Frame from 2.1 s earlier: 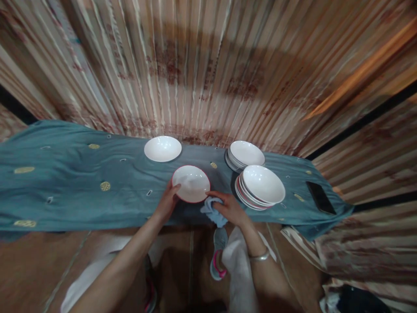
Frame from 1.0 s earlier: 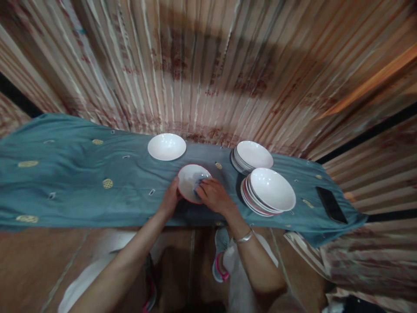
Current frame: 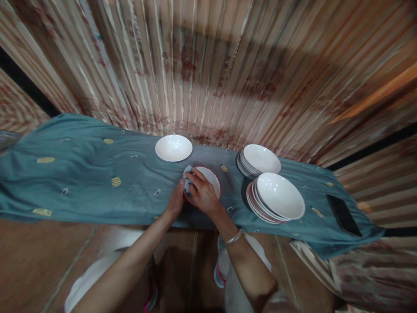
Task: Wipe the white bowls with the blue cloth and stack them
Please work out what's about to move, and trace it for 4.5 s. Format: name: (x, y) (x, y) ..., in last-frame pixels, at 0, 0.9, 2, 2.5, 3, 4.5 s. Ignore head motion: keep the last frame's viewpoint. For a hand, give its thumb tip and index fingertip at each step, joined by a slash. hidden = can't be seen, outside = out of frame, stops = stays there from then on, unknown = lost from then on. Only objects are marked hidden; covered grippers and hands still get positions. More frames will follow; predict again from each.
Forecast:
light blue cloth: (188, 180) (210, 183) (207, 215) (193, 204) (194, 186) (199, 200)
right hand: (190, 184)/(183, 174) (214, 178)/(213, 175) (204, 205)/(204, 206) (191, 196)/(186, 189) (197, 180)/(192, 172) (202, 200)/(196, 195)

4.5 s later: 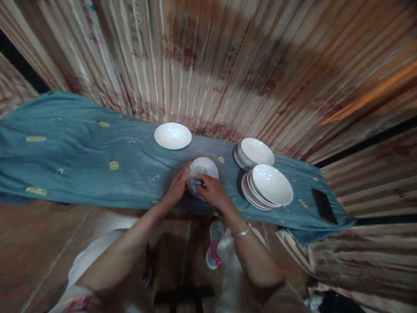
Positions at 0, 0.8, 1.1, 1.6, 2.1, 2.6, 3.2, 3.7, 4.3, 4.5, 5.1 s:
light blue cloth: (196, 187) (199, 172) (202, 176) (199, 190) (192, 189) (192, 176) (201, 171) (207, 178) (205, 198) (199, 197) (191, 181)
right hand: (199, 187)/(193, 182) (201, 180)/(194, 171) (206, 184)/(200, 178) (201, 192)/(192, 190) (193, 184)/(184, 180) (195, 176)/(189, 165) (205, 175)/(202, 164) (210, 183)/(207, 184) (203, 190)/(197, 194) (199, 189)/(191, 192) (193, 183)/(185, 177)

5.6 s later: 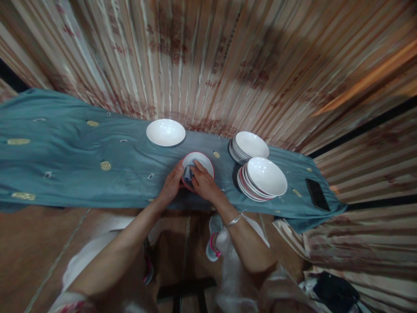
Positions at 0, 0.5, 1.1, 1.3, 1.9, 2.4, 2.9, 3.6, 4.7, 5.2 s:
light blue cloth: (189, 173) (196, 173) (197, 193) (190, 194) (185, 174) (194, 164) (205, 173) (204, 198) (188, 173) (194, 171)
right hand: (192, 178)/(187, 167) (199, 179)/(195, 178) (195, 187)/(192, 192) (190, 186)/(184, 187) (187, 168)/(180, 165) (199, 160)/(196, 160) (211, 168)/(208, 169) (204, 189)/(202, 189) (190, 168)/(185, 168) (198, 169)/(196, 169)

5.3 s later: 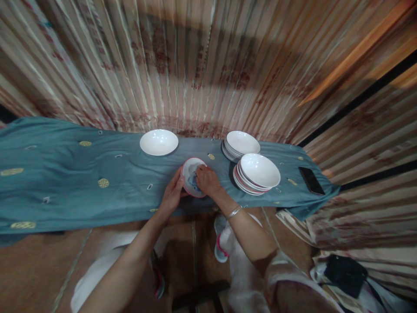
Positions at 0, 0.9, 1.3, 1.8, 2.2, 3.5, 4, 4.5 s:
light blue cloth: (193, 177) (192, 194) (189, 183) (191, 175) (196, 177) (196, 191) (194, 192) (204, 203)
right hand: (197, 174)/(195, 175) (189, 187)/(186, 189) (190, 176)/(184, 175) (193, 165)/(191, 167) (201, 169)/(199, 170) (188, 182)/(190, 187) (185, 184)/(187, 185) (197, 197)/(196, 199)

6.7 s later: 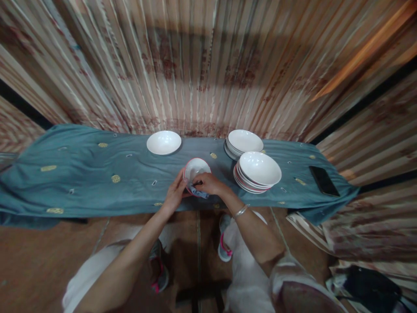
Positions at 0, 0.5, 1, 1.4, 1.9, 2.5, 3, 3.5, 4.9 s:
white bowl with red rim and floral pattern: (197, 175) (197, 177) (197, 177) (197, 177) (188, 176) (187, 175) (184, 173) (186, 171) (182, 171)
light blue cloth: (199, 191) (198, 178) (190, 178) (195, 176) (203, 172) (207, 169) (207, 166) (205, 167) (198, 162)
left hand: (189, 177)/(185, 168) (189, 177)/(185, 168) (189, 177)/(185, 168) (188, 176)/(185, 168) (179, 178)/(176, 171) (194, 194)/(196, 184) (191, 184)/(193, 182) (187, 172)/(188, 170) (168, 168)/(175, 163)
right hand: (196, 187)/(190, 188) (201, 176)/(198, 177) (189, 175)/(185, 170) (194, 170)/(192, 166) (203, 163)/(201, 162) (211, 153)/(209, 163) (208, 155)/(210, 159) (204, 155)/(203, 155) (197, 158)/(193, 157)

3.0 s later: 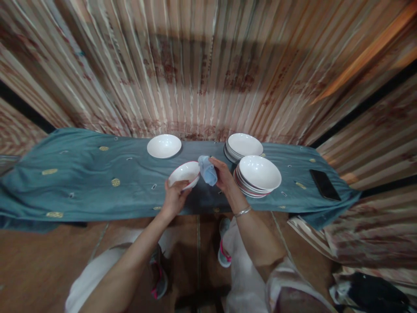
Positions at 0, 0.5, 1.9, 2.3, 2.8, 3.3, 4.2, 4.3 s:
light blue cloth: (207, 170) (205, 171) (198, 166) (201, 172) (199, 175) hidden hidden hidden
left hand: (191, 188)/(193, 186) (187, 177)/(188, 174) (168, 171)/(175, 167) (172, 173)/(180, 170) (172, 174)/(180, 170) (171, 177)/(180, 171) (168, 179)/(176, 173) (167, 179)/(176, 173)
right hand: (208, 159)/(210, 163) (204, 159)/(203, 159) (197, 161)/(193, 160) (201, 163)/(197, 163) (199, 177)/(198, 167) (192, 196)/(184, 182) (173, 188)/(170, 187) (171, 186)/(171, 186)

